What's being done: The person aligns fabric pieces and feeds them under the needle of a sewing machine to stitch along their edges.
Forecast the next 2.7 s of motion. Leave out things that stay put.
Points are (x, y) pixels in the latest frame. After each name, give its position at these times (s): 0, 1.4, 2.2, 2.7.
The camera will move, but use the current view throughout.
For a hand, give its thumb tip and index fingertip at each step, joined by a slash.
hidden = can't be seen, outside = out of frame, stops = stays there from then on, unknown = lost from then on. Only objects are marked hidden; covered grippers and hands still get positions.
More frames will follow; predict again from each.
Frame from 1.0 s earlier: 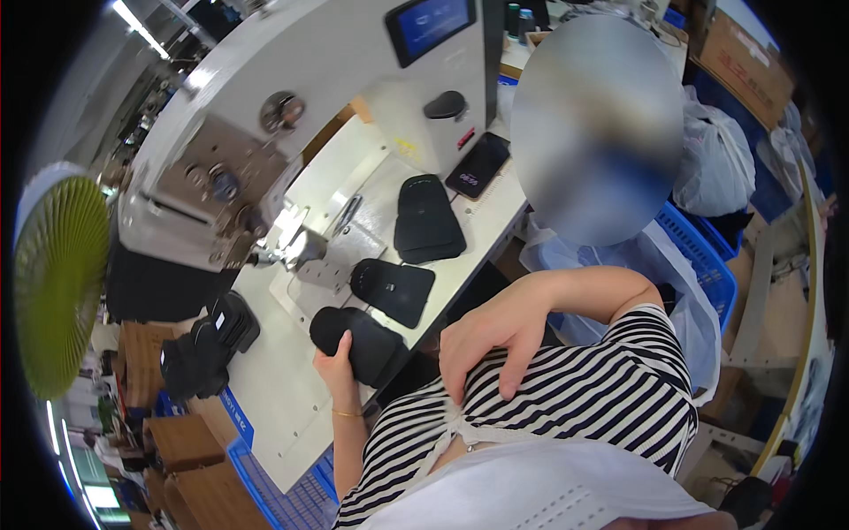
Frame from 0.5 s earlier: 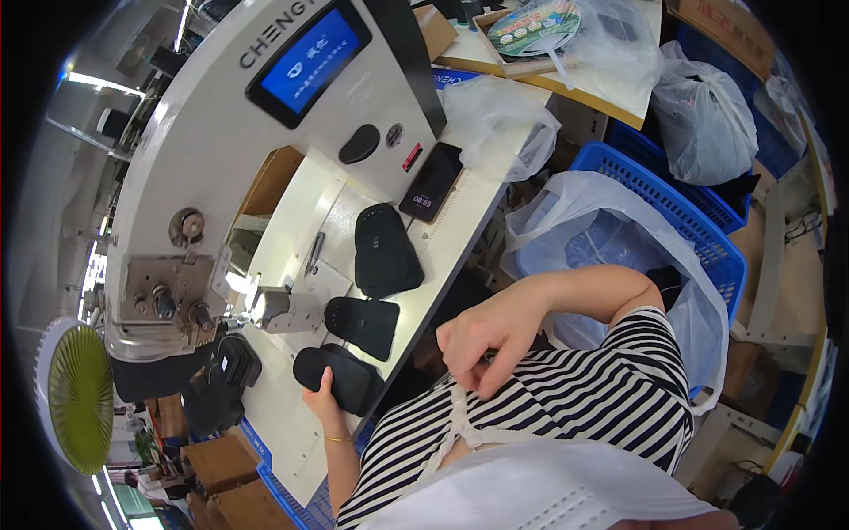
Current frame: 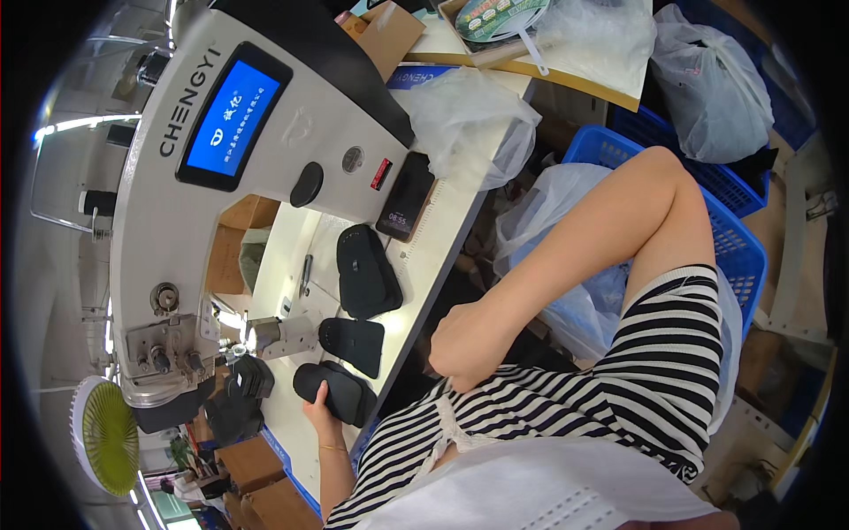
stack of black fabric pieces: (336, 391) (330, 405) (349, 397) (313, 402)
left hand: (323, 385)/(317, 377) (320, 402)/(310, 391) (322, 420)/(318, 406) (298, 406)/(296, 396)
right hand: (462, 382)/(467, 361) (339, 398)/(316, 375) (372, 362)/(347, 352) (330, 400)/(318, 380)

